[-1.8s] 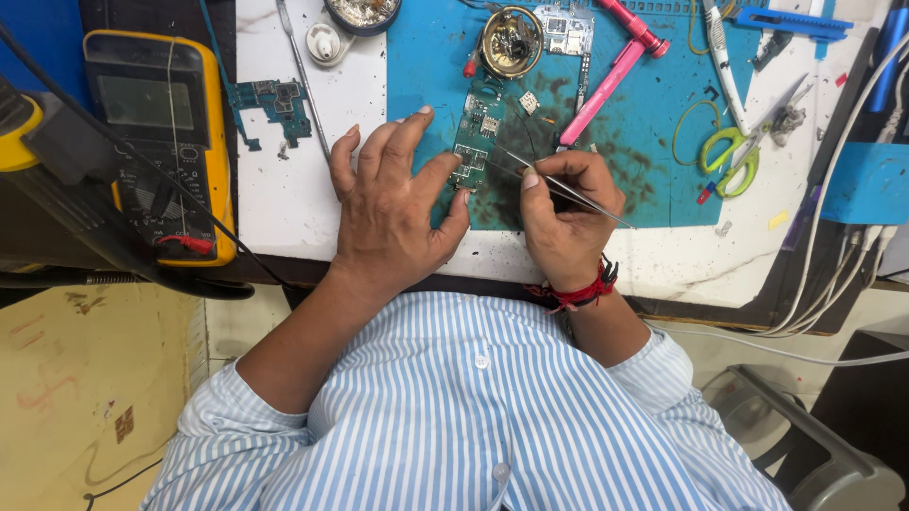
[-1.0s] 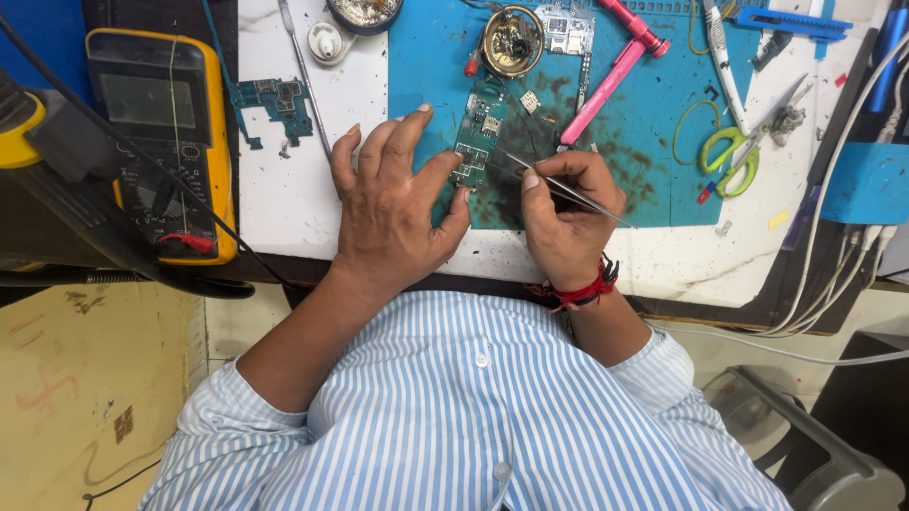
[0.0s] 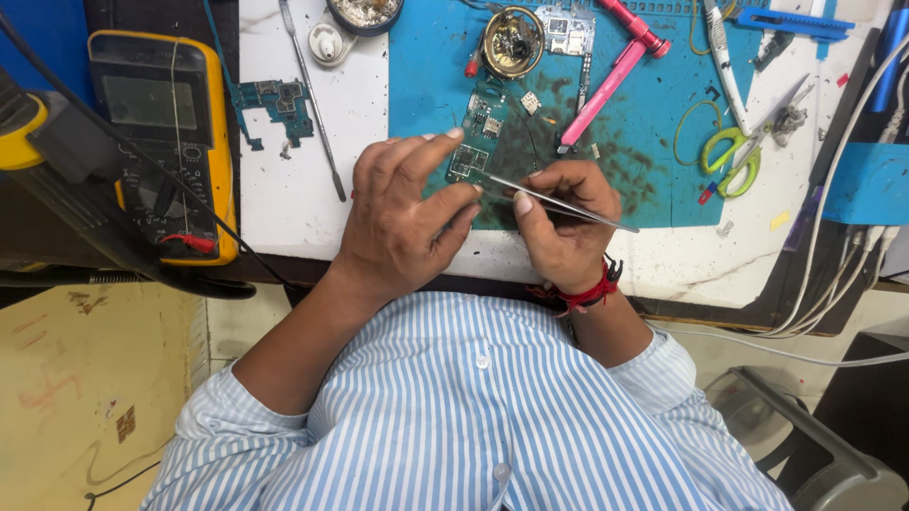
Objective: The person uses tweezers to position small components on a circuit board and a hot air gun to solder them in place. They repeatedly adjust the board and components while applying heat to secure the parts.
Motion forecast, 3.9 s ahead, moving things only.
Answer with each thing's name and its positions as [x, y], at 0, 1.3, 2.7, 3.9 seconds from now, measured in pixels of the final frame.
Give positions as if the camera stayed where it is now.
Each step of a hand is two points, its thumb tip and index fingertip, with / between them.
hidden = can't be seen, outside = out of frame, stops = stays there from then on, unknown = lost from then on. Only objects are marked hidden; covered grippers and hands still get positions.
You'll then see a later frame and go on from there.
metal tweezers: [560, 203] [579, 170] [568, 171] [569, 172]
left hand: [473, 209]/[466, 190] [481, 205]/[455, 176] [477, 199]/[453, 165] [478, 198]/[454, 166]
right hand: [526, 192]/[540, 179] [547, 166]/[563, 158] [535, 165]/[546, 157] [536, 164]/[548, 157]

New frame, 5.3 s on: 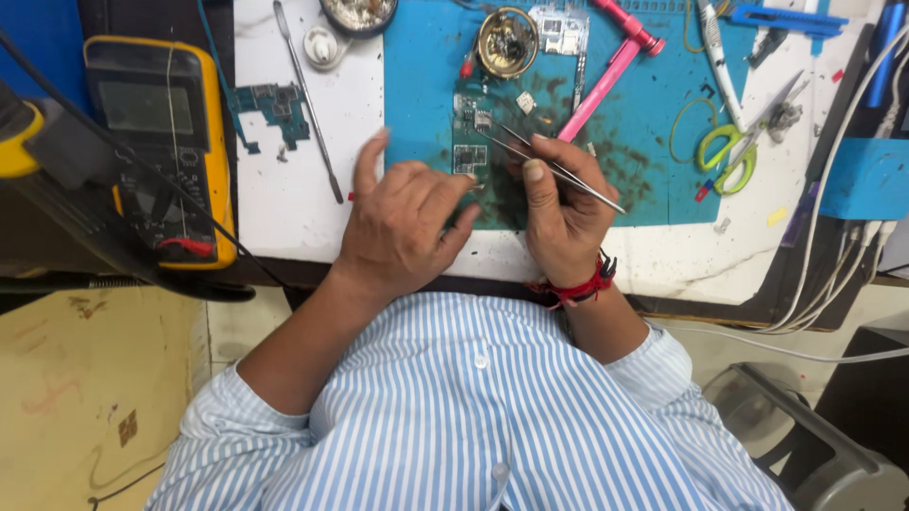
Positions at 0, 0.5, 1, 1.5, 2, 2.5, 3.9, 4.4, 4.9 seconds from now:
long green circuit board: [472, 136] [467, 139] [448, 143] stops
metal tweezers: [561, 170] [518, 194] [555, 194] [542, 192] [542, 191] [542, 191] [548, 193] stops
right hand: [532, 164]/[538, 142] [494, 180]/[499, 155] [516, 170]/[530, 164] [503, 171]/[513, 159] [503, 170]/[511, 159] [502, 171]/[510, 159] [509, 169]/[518, 159] [508, 168]/[517, 161] [513, 164]/[526, 153]

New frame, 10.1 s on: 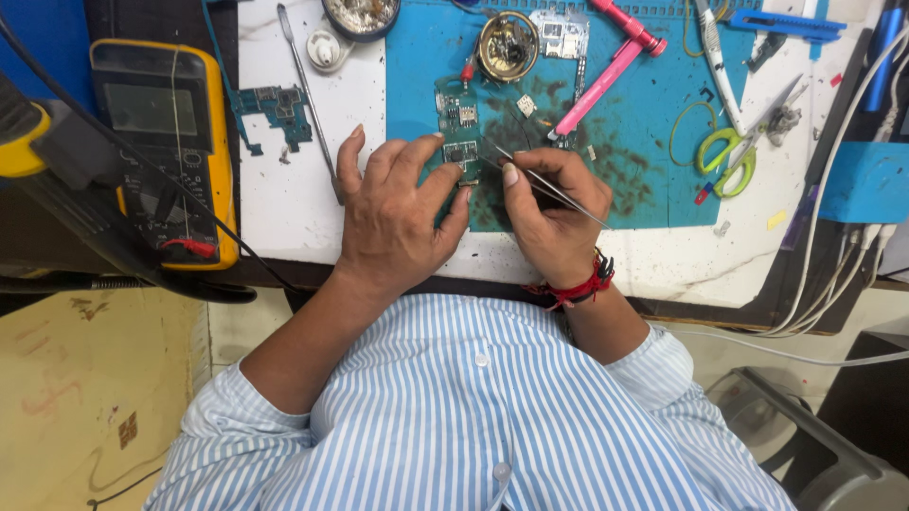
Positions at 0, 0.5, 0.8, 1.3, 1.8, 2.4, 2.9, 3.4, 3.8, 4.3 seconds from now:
long green circuit board: [457, 133] [458, 132] [456, 133] [453, 132] [441, 132] [441, 133] [449, 142] [451, 161] stops
left hand: [468, 196]/[452, 171] [467, 197]/[454, 173] [467, 198]/[452, 175] [450, 191]/[452, 146] [466, 205]/[471, 168] [455, 183]/[463, 124] [450, 188]/[463, 117] [472, 186]/[458, 130] [461, 188]/[452, 133] [462, 184]/[450, 135]

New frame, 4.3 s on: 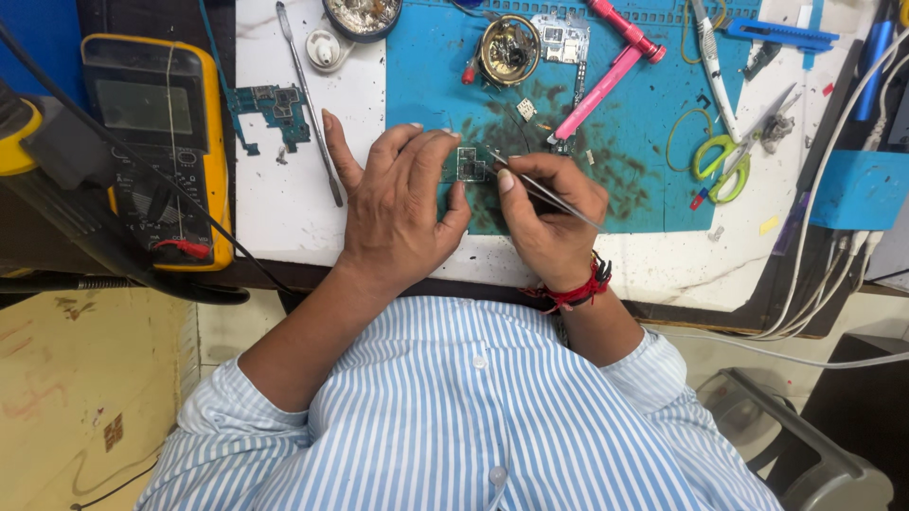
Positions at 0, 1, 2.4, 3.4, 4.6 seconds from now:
left hand: [461, 186]/[449, 136] [460, 186]/[449, 136] [462, 185]/[450, 138] [476, 192]/[467, 174] [466, 178]/[436, 117]
right hand: [508, 173]/[515, 161] [508, 173]/[515, 161] [505, 173]/[512, 159] [509, 182]/[528, 165] [513, 159]/[523, 144]

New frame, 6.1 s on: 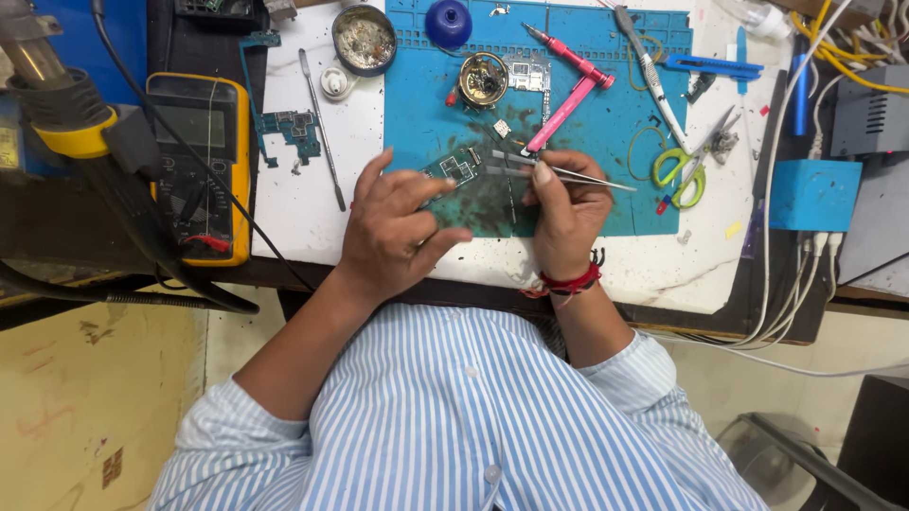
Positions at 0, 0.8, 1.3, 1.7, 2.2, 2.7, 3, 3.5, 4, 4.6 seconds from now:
long green circuit board: [446, 169] [436, 168] [436, 168] [436, 168] [436, 168] [450, 182] [449, 183] [458, 187] stops
metal tweezers: [562, 173] [495, 148] [498, 228] [462, 170] [480, 160] [494, 152] [494, 151] [530, 215] [531, 210] [517, 206]
black and yellow hot air gun: [84, 149] [77, 136] [197, 134] [466, 164] [315, 141] [313, 143] [336, 150] [375, 145] [393, 105] [387, 105]
left hand: [478, 239]/[434, 239] [140, 225]/[125, 218] [238, 241]/[196, 217] [392, 296]/[357, 270] [264, 208]/[261, 168] [269, 108]/[265, 113] [317, 89]/[311, 109] [419, 98]/[390, 137] [401, 46]/[391, 70] [393, 52]/[385, 77]
right hand: [542, 170]/[546, 157] [440, 197]/[482, 127] [467, 209]/[487, 197] [439, 201]/[441, 195] [380, 234]/[402, 236] [405, 231]/[478, 142] [416, 223]/[478, 142] [518, 206]/[515, 179] [516, 208]/[524, 181] [503, 212]/[511, 188]

